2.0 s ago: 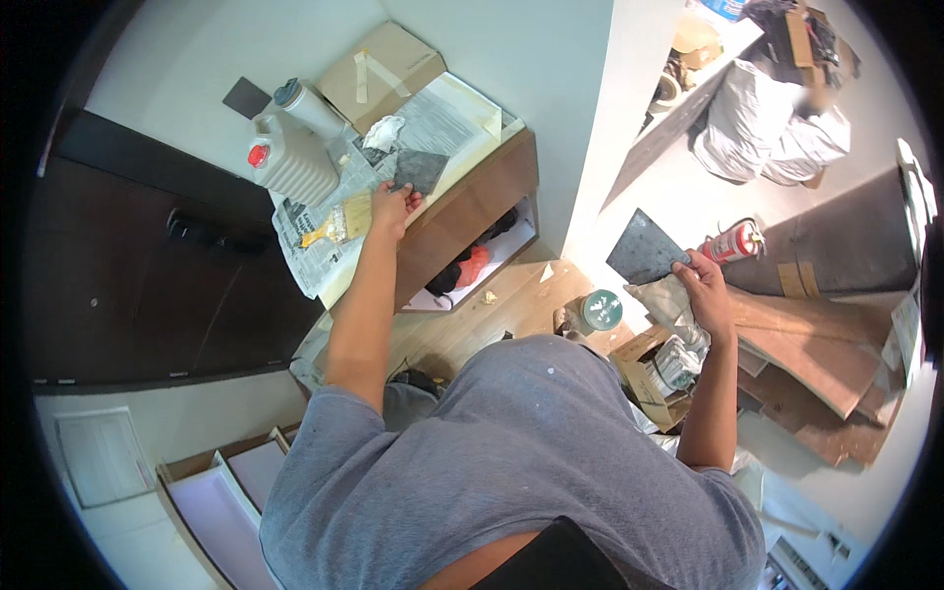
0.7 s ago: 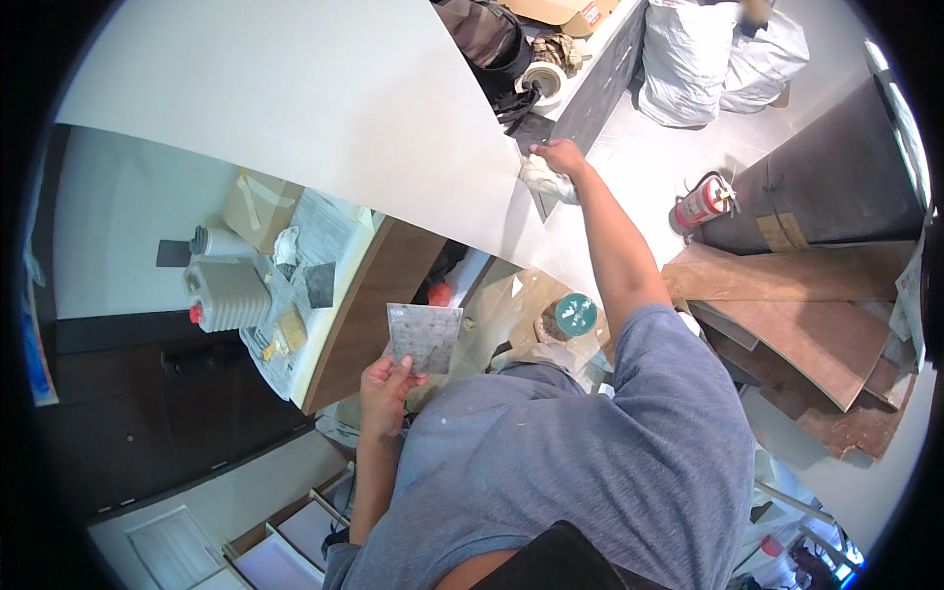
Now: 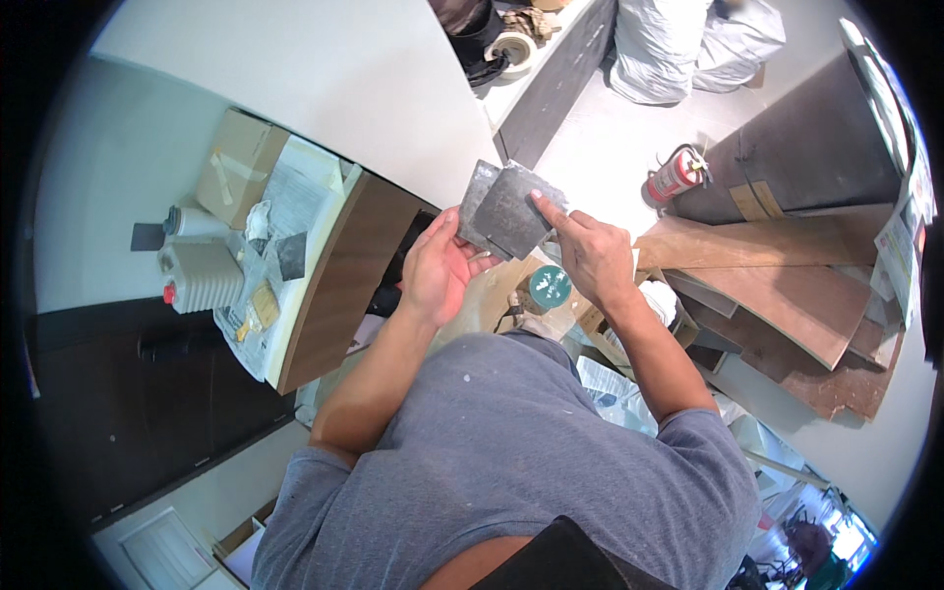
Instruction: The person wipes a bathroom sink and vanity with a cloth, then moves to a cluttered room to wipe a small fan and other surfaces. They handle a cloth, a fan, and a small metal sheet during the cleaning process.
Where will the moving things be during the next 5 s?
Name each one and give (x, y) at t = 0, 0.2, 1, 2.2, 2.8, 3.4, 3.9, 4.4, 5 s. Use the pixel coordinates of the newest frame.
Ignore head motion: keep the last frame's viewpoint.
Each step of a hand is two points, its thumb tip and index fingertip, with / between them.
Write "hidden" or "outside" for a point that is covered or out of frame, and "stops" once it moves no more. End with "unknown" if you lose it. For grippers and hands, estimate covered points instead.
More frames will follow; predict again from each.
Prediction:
dark metal scraper sheet: (515, 211) (509, 223) (563, 234) (585, 481) (633, 551) (586, 547) (602, 419) (464, 124) hidden
grey metal scraper sheet: (481, 201) (486, 197) (560, 193) (571, 552) (630, 556) hidden hidden hidden hidden
crumpled off-white cloth: hidden hidden (514, 286) (577, 451) (623, 540) (582, 547) (448, 378) (395, 317) (376, 281)
left hand: (463, 214)/(479, 205) (478, 222)/(488, 212) (515, 320)/(530, 298) (573, 472)/(585, 462) (642, 540)/(651, 536) (594, 543)/(606, 548) (445, 358)/(465, 365) (391, 302)/(403, 311) (382, 282)/(386, 292)
right hand: (563, 237)/(533, 198) (565, 246)/(536, 207) (565, 247)/(559, 238) (570, 560)/(592, 538) (611, 560)/(635, 565) (590, 561)/(605, 546) (609, 431)/(620, 409) (473, 131)/(499, 108) (435, 118)/(455, 111)

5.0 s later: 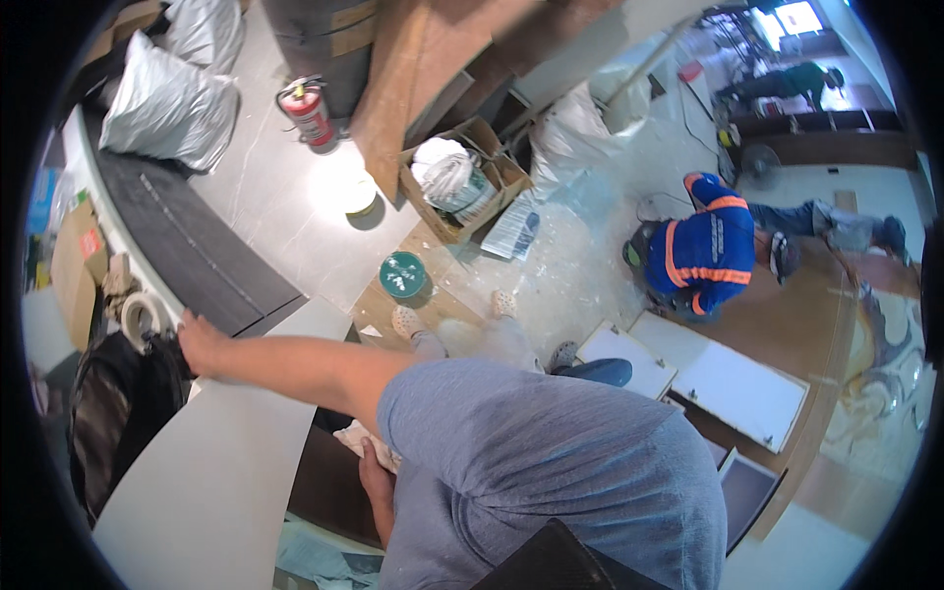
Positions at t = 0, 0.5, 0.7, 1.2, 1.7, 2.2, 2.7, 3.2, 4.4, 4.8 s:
crumpled off-white cloth: (364, 442) (369, 351) (424, 328) (598, 303) (678, 303) (717, 234) (735, 196) (740, 175) (752, 156) (758, 158)
left hand: (364, 438)/(377, 431) (345, 342)/(371, 322) (415, 296)/(431, 289) (592, 276)/(593, 274) (692, 284)/(679, 295) (710, 213)/(705, 214) (728, 179)/(725, 186) (735, 160)/(735, 159) (751, 145)/(747, 143) (756, 142)/(750, 148)
right hand: (196, 360)/(191, 335) (385, 343)/(369, 320) (444, 345)/(426, 310) (617, 323)/(612, 297) (690, 287)/(679, 277) (730, 222)/(710, 215) (751, 186)/(734, 178) (754, 166)/(737, 156) (762, 151)/(751, 148) (763, 151)/(757, 152)

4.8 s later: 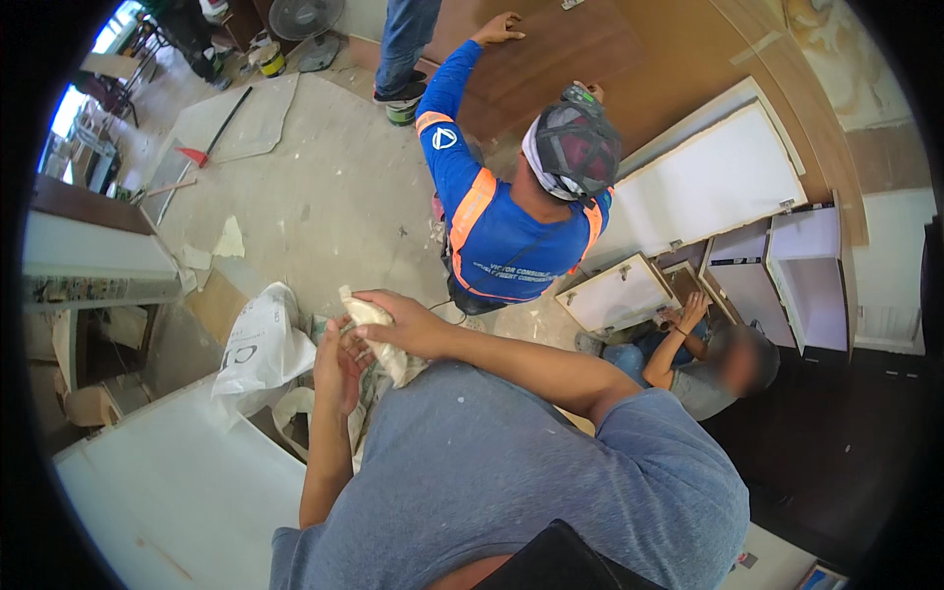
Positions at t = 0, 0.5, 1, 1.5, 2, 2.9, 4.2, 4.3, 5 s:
crumpled off-white cloth: (379, 333) (136, 357) (170, 456) (251, 462) (141, 268) (340, 346) (182, 196) (183, 194) (176, 160)
left hand: (336, 323)/(352, 317) (87, 411)/(80, 349) unknown
right hand: (361, 335)/(352, 300) (343, 410)/(312, 391) (387, 444)/(352, 415) (389, 428)/(360, 402) (435, 399)/(404, 359) (455, 412)/(405, 363) (206, 226)/(205, 198) (200, 224)/(198, 187) (188, 171)/(198, 166)

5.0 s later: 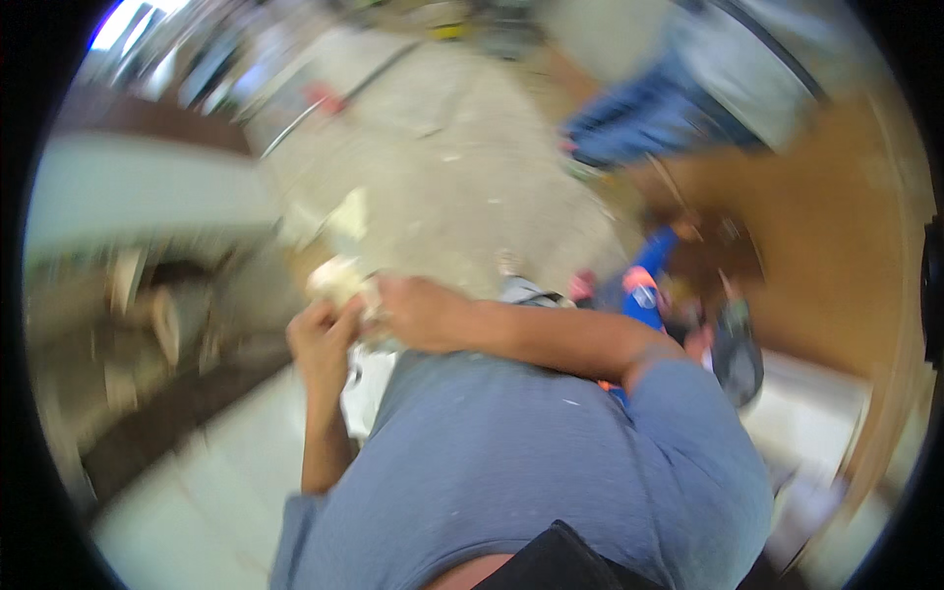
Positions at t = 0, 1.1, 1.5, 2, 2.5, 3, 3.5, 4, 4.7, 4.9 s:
crumpled off-white cloth: (345, 288) (169, 265) (150, 304) (130, 308) (128, 278) (121, 257) (112, 261) (116, 247) (101, 291) (101, 289)
white power plug with black cord: hidden hidden hidden (75, 172) (75, 172) (75, 172) (85, 156) (74, 198) (92, 290) (96, 279)
left hand: (356, 300)/(348, 329) (173, 273)/(183, 281) (153, 313)/(164, 321) (124, 320)/(134, 304) (114, 307)/(118, 304) (92, 253)/(97, 251) (86, 159)/(87, 156) (76, 200)/(78, 195) (88, 300)/(91, 295) (92, 324)/(94, 322)
right hand: (371, 329)/(379, 300) (156, 258)/(160, 260) (140, 303)/(146, 308) (129, 316)/(136, 308) (125, 286)/(133, 280) (114, 248)/(124, 246) (107, 256)/(114, 255) (110, 240)/(119, 240) (98, 289)/(102, 285) (97, 285)/(101, 280)

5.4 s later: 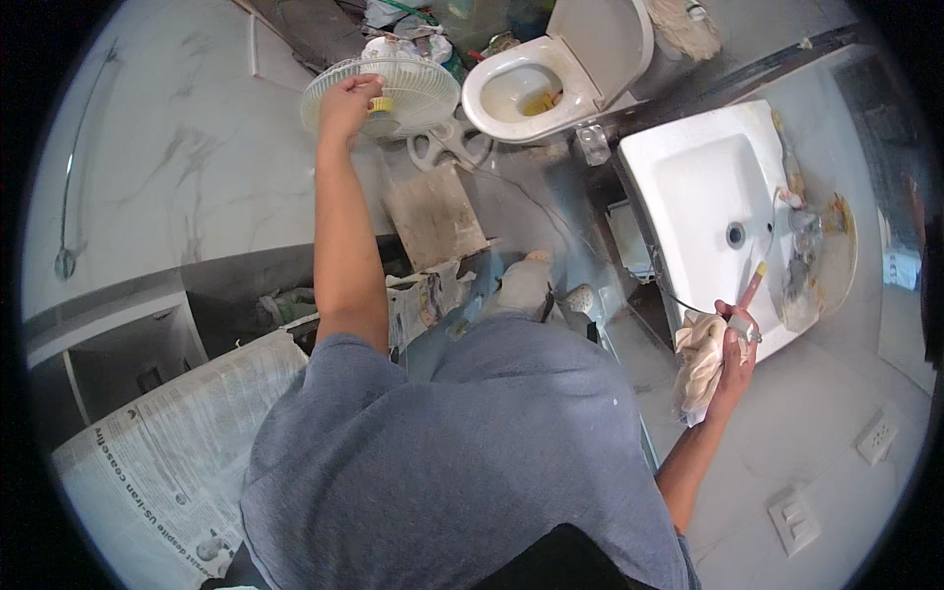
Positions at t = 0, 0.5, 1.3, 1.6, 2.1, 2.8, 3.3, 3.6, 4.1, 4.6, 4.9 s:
crumpled off-white cloth: (699, 361) (683, 284) (659, 173) (661, 190) (662, 213) (655, 245) (652, 241) (653, 244) (655, 246) (648, 246) (647, 244)
white fan with yellow blades: (381, 97) (386, 103) (377, 102) (365, 105) (387, 135) (399, 112) (388, 112) (386, 119) (399, 94) stops
white power plug with black cord: (742, 327) (708, 246) (668, 140) (672, 151) (674, 175) (659, 207) (657, 212) (659, 214) (661, 211) (656, 215) (651, 216)
left hand: (380, 78)/(377, 78) (356, 57)/(342, 67) (344, 60)/(328, 70) (325, 66)/(310, 77) (352, 110)/(332, 118) (369, 76)/(348, 88) (351, 83)/(334, 95) (347, 90)/(328, 101) (347, 48)/(336, 63) (444, 281)/(431, 280) (480, 286)/(463, 283)
right hand: (734, 328)/(735, 308) (700, 242)/(695, 241) (663, 139)/(657, 142) (665, 154)/(658, 155) (666, 176)/(661, 178) (654, 214)/(648, 209) (653, 214)/(649, 212) (653, 213)/(652, 214) (658, 212)/(657, 212) (654, 216)/(652, 205) (649, 219)/(646, 206)

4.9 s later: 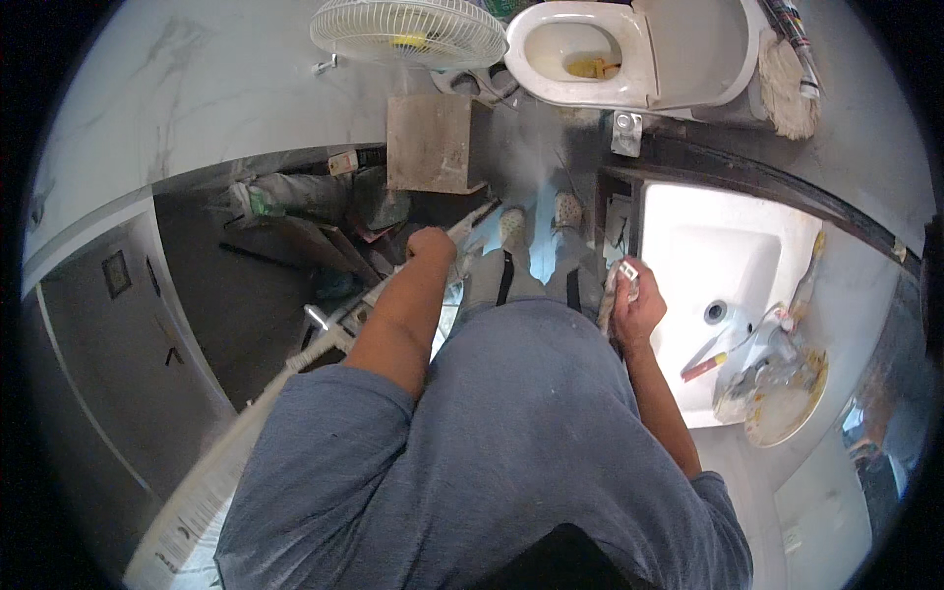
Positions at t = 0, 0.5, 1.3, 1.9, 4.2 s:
crumpled off-white cloth: (611, 298) (628, 276) (641, 300) (623, 273) (523, 568)
white fan with yellow blades: (409, 32) (409, 32) (409, 32) (408, 32) (397, 465)
white power plug with black cord: (628, 273) (652, 264) (670, 305) (646, 259) (541, 584)
small wooden box stool: (434, 143) (434, 143) (437, 163) (442, 191) (442, 191)
left hand: (448, 252)/(434, 242) (459, 176)/(444, 155) (484, 171)/(467, 157) outside unknown
right hand: (625, 274)/(629, 259) (642, 260)/(648, 248) (657, 305)/(677, 287) (640, 257)/(645, 241) (532, 586)/(538, 571)

